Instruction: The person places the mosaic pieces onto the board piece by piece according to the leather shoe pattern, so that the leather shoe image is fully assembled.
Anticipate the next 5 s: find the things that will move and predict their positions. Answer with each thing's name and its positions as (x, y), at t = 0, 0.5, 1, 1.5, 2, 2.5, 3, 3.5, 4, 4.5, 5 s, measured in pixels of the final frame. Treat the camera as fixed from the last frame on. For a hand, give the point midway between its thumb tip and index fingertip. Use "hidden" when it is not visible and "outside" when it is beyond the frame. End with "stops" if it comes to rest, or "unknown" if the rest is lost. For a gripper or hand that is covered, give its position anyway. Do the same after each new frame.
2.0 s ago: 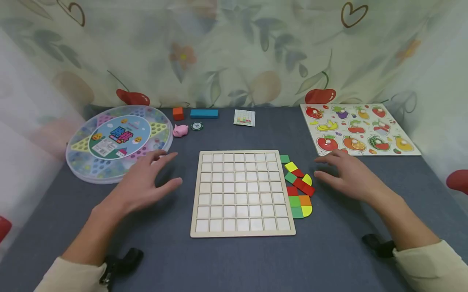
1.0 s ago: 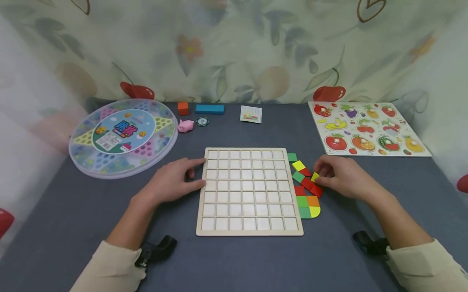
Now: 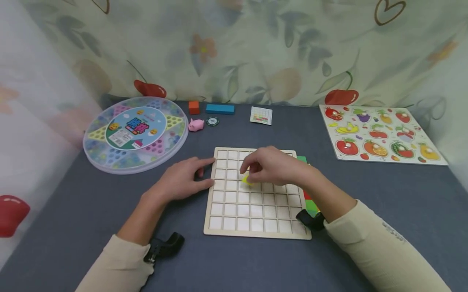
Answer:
yellow quarter-circle tile: (246, 181) (231, 187) stops
yellow quarter-circle tile: (324, 216) (324, 216) (324, 216) (324, 216) (324, 216) (323, 216) (326, 219) (317, 196) (267, 184) (256, 187) (256, 187)
right hand: (246, 178) (231, 183) (232, 184) (266, 185) (304, 204) (319, 216) (320, 221) (308, 195) (263, 180) (253, 183) (257, 180)

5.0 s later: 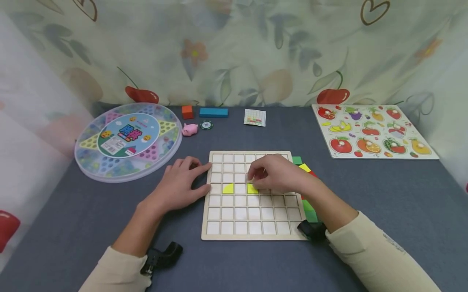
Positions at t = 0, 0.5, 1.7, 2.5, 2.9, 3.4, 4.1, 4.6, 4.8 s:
yellow square tile: (304, 167) hidden (299, 165) (241, 197) stops
right hand: (253, 182) (287, 169) (294, 164) (241, 191) (239, 196) (240, 197) (295, 196) (313, 204) (314, 206)

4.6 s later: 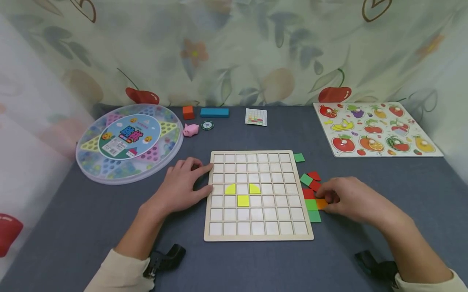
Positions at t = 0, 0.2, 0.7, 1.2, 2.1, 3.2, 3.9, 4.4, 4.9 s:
orange square tile: (322, 204) (323, 204) (312, 193) (257, 200) (229, 201) stops
right hand: (316, 204) (317, 205) (306, 193) (255, 196) (227, 199) (280, 194) (310, 215) (308, 218) (308, 220)

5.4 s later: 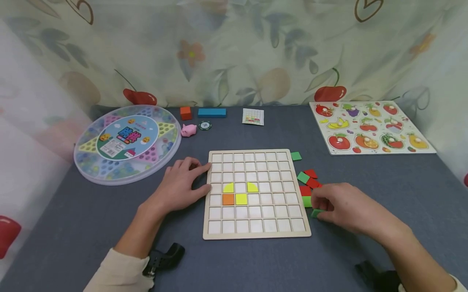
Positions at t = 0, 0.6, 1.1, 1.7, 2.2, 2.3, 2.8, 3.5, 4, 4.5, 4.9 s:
green square tile: (317, 213) (259, 197) (229, 210) stops
red square tile: (305, 191) (305, 191) (305, 191) (305, 191) (304, 191) (304, 190) (304, 190) (306, 190) (275, 190) (246, 213) (241, 213)
right hand: (309, 213) (257, 194) (227, 205) (226, 209) (249, 199) (259, 196) (297, 189) (301, 186) (272, 187) (245, 205) (241, 208)

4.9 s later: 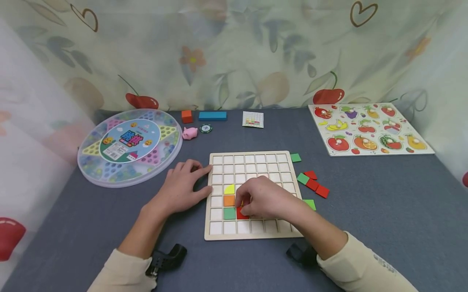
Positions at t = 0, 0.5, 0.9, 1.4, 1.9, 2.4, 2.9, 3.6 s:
red square tile: (322, 191) (322, 191) (322, 191) (322, 190) (322, 189) (303, 184) (262, 208) (255, 213)
right hand: (242, 208) (242, 206) (266, 197) (305, 189) (317, 190) (300, 183) (260, 204) (251, 209)

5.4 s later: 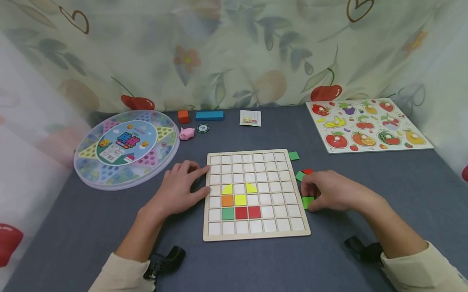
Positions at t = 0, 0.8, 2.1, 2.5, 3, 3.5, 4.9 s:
light green square tile: (308, 202) (278, 199) (267, 211) stops
green square tile: (300, 176) hidden hidden (299, 176) (300, 175) (287, 188) (280, 211)
right hand: (303, 202) (274, 196) (275, 193) (294, 176) (296, 174) (284, 185) (277, 206)

